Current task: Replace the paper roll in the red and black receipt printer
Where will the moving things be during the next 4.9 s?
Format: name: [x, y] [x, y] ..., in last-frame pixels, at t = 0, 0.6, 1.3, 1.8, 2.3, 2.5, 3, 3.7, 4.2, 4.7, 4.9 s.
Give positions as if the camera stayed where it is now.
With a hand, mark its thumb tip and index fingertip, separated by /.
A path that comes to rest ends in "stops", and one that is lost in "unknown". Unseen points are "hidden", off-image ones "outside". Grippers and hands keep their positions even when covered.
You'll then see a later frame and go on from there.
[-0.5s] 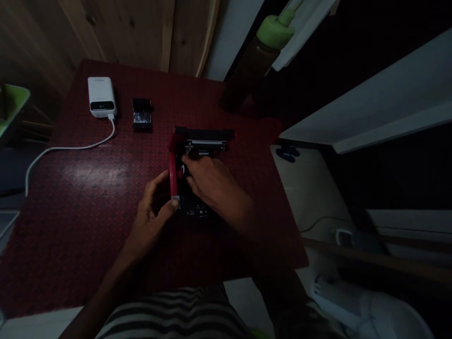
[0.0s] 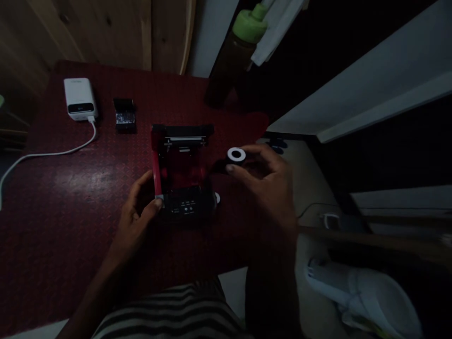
black paper roll with white end: [235, 158] [212, 162] stops
black paper roll with white end: [215, 200] [215, 200] [233, 195] [179, 175] [179, 175] [179, 175] [180, 176] hidden hidden hidden hidden
left hand: [162, 193]/[155, 171] [161, 194]/[154, 171] [161, 194]/[155, 172] [164, 194]/[157, 171] [164, 194]/[157, 172] [165, 194]/[157, 172] [146, 152]/[144, 138] [172, 182]/[157, 159] [171, 185]/[160, 162] [165, 193]/[158, 169] [167, 194]/[159, 168]
right hand: [225, 166]/[231, 155] [206, 170]/[211, 157] [228, 200]/[224, 184] [185, 172]/[177, 178] [185, 174]/[165, 179] [185, 186]/[166, 190] [187, 183]/[184, 193] [197, 198]/[191, 202] [197, 201]/[189, 195] [201, 217]/[210, 193] [195, 216]/[204, 192]

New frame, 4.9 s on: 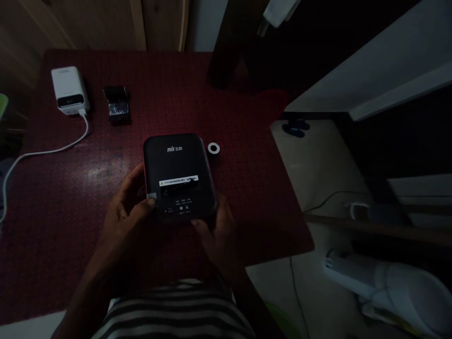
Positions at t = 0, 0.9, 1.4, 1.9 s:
right hand: [192, 214]/[203, 188] [190, 214]/[204, 186] [200, 212]/[202, 181] [202, 176]/[194, 164]

